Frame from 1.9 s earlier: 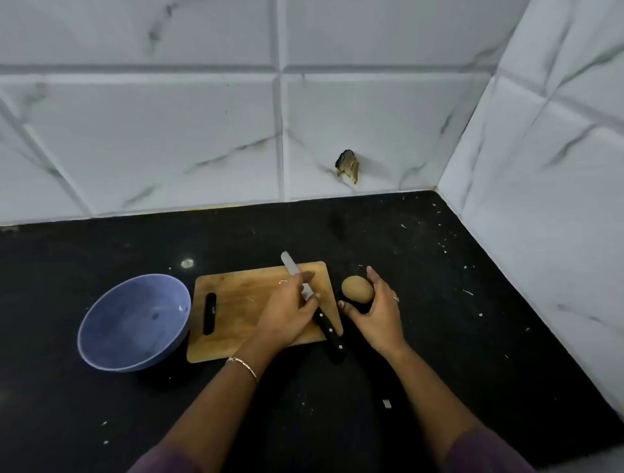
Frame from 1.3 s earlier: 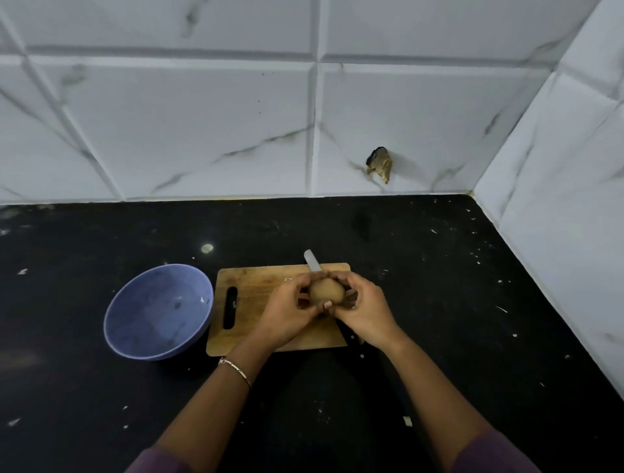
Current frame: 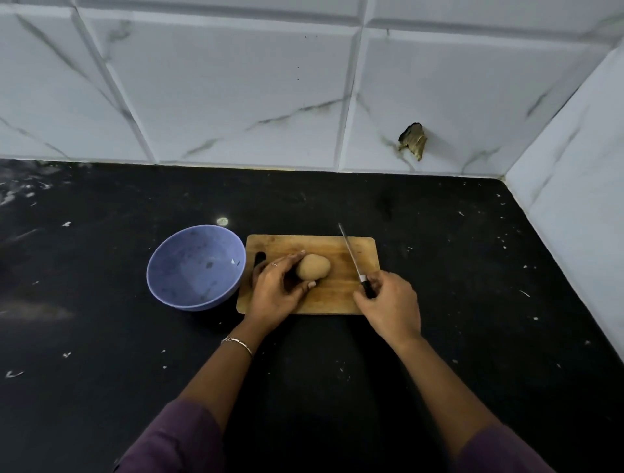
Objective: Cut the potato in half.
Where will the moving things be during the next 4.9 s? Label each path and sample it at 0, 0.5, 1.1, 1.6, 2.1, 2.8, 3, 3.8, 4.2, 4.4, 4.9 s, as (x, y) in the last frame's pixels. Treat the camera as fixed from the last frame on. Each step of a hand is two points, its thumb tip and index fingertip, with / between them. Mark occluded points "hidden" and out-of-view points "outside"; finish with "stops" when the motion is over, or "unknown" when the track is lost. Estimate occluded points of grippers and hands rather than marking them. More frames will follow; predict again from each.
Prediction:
black-handled knife: (361, 275) (343, 263) (338, 273) (332, 284) (324, 288) (315, 296) (313, 296) (311, 283) (311, 285) stops
potato: (313, 267) (313, 268) (313, 270) (309, 273) (309, 277) (308, 288) (307, 290) (303, 297) (303, 298) stops
right hand: (356, 287)/(363, 281) (340, 275)/(344, 258) (338, 285)/(338, 267) (335, 302)/(337, 280) (325, 318)/(327, 285) (329, 317)/(324, 281) (324, 315)/(318, 280) (320, 304)/(316, 269) (322, 305)/(312, 275) stops

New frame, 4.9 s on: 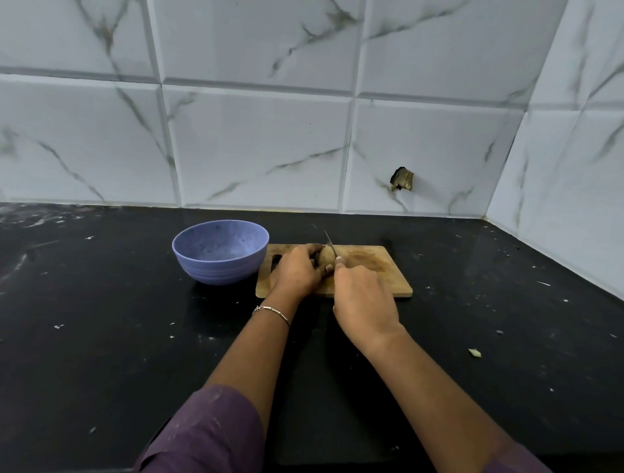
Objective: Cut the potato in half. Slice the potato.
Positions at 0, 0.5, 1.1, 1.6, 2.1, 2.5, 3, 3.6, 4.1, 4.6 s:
black-handled knife: (335, 254) (335, 253) (336, 257) (337, 268) (337, 269) (334, 271) (325, 273) (324, 270) (346, 265) (382, 247)
potato: (328, 257) (330, 256) (331, 257) (333, 257) (358, 249) (358, 249) (358, 249) (358, 249) (358, 249) (365, 248)
potato half: hidden hidden hidden hidden (322, 255) (322, 256) (294, 248) (284, 244) stops
left hand: (329, 263)/(321, 243) (329, 262)/(320, 242) (327, 264)/(320, 243) (328, 264)/(318, 245) (326, 263)/(313, 246) (325, 264)/(315, 243) (296, 258)/(286, 236) (276, 255)/(280, 228) (291, 250)/(298, 219) (346, 252)/(342, 233)
right hand: (345, 275)/(336, 246) (345, 272)/(336, 243) (347, 278)/(338, 243) (348, 286)/(337, 249) (350, 286)/(342, 255) (343, 280)/(336, 253) (327, 274)/(325, 246) (327, 274)/(326, 247) (342, 273)/(344, 264) (375, 262)/(381, 246)

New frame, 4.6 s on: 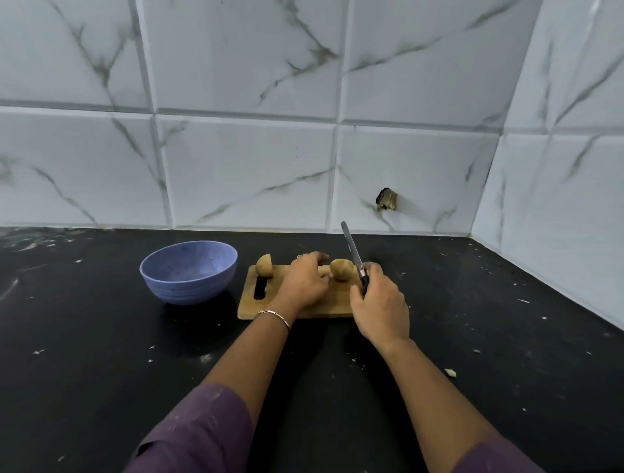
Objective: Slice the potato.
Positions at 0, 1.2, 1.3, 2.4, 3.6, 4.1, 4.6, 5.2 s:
black-handled knife: (361, 267) (354, 275) (348, 278) (332, 290) (328, 282) stops
potato: (341, 269) (318, 273) (315, 277) (311, 276) (316, 279) stops
left hand: (329, 272)/(325, 254) (325, 286)/(318, 260) (321, 289)/(315, 262) (318, 282)/(308, 261) (319, 284)/(312, 262) stops
right hand: (354, 282)/(360, 266) (350, 287)/(354, 259) (345, 292)/(346, 263) (335, 299)/(334, 273) (333, 304)/(328, 268) (334, 307)/(329, 270) (333, 303)/(327, 267) (334, 299)/(327, 284)

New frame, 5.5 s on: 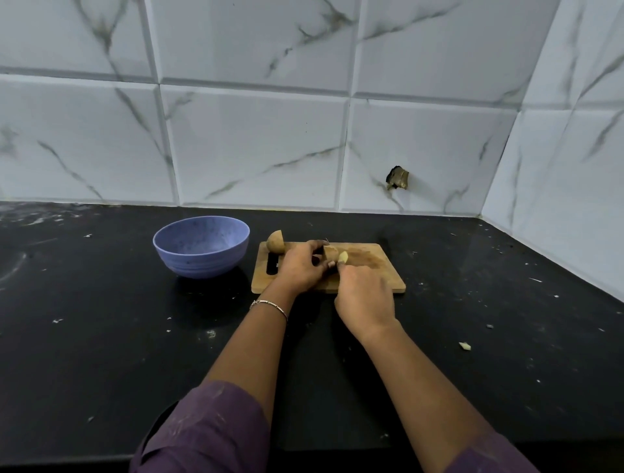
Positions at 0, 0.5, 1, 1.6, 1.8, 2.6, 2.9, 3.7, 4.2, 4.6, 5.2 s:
black-handled knife: (338, 262) (345, 259) (338, 255) (335, 251) (338, 257) (335, 255) (334, 251) (336, 259) (332, 263) (333, 265) (335, 250)
round potato slice: hidden hidden hidden hidden hidden hidden hidden hidden (336, 255) (338, 257) (350, 261)
right hand: (346, 277)/(338, 263) (348, 274)/(350, 240) (342, 283)/(343, 241) (341, 282)/(340, 241) (342, 286)/(342, 244) (343, 278)/(340, 241) (341, 275)/(337, 241) (347, 285)/(341, 246) (338, 279)/(332, 254) (343, 290)/(335, 250) (338, 277)/(340, 238)

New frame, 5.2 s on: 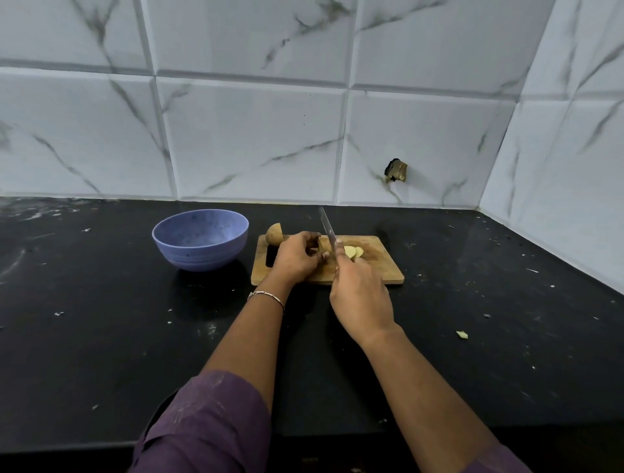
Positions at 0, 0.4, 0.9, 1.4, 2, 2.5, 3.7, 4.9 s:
black-handled knife: (333, 242) (335, 247) (336, 251) (332, 247) (330, 247) (328, 243) (324, 236) (336, 264)
right hand: (337, 269)/(338, 230) (337, 273)/(339, 229) (337, 271)/(335, 250) (339, 274)/(333, 254) (334, 276)/(330, 253) (333, 270)/(328, 249) (325, 263)/(319, 249) (336, 266)/(344, 261)

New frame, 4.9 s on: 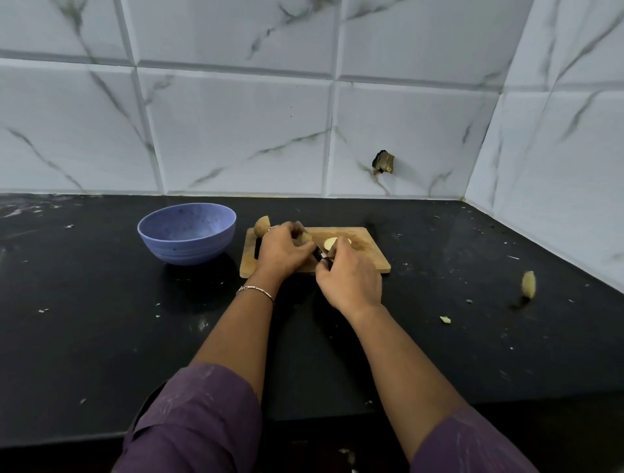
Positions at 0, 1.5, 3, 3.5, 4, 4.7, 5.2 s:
black-handled knife: (325, 256) (334, 269) (334, 269) (331, 263) (355, 237) (343, 255) (313, 259)
potato: (303, 239) hidden (301, 245) (298, 248) (298, 248) (289, 239) (278, 231)
small potato slice: (347, 242) (347, 242) (347, 242) (347, 242) (347, 242) (331, 239) hidden
round potato slice: (331, 244) (331, 244) (331, 244) (331, 244) (331, 244) (321, 243) (295, 245)
round potato slice: (528, 285) (528, 285) (528, 285) (528, 285) (528, 285) (528, 285) (286, 236)
left hand: (309, 240)/(300, 232) (347, 252)/(340, 250) (301, 245)/(295, 226) (278, 243)/(283, 232) (296, 243)/(289, 231) (287, 231)/(283, 225) (272, 228)/(276, 215)
right hand: (323, 257)/(331, 252) (438, 266)/(450, 252) (330, 219)/(325, 224) (322, 267)/(342, 261) (348, 244)/(347, 241) (344, 265)/(340, 261) (310, 271)/(309, 247)

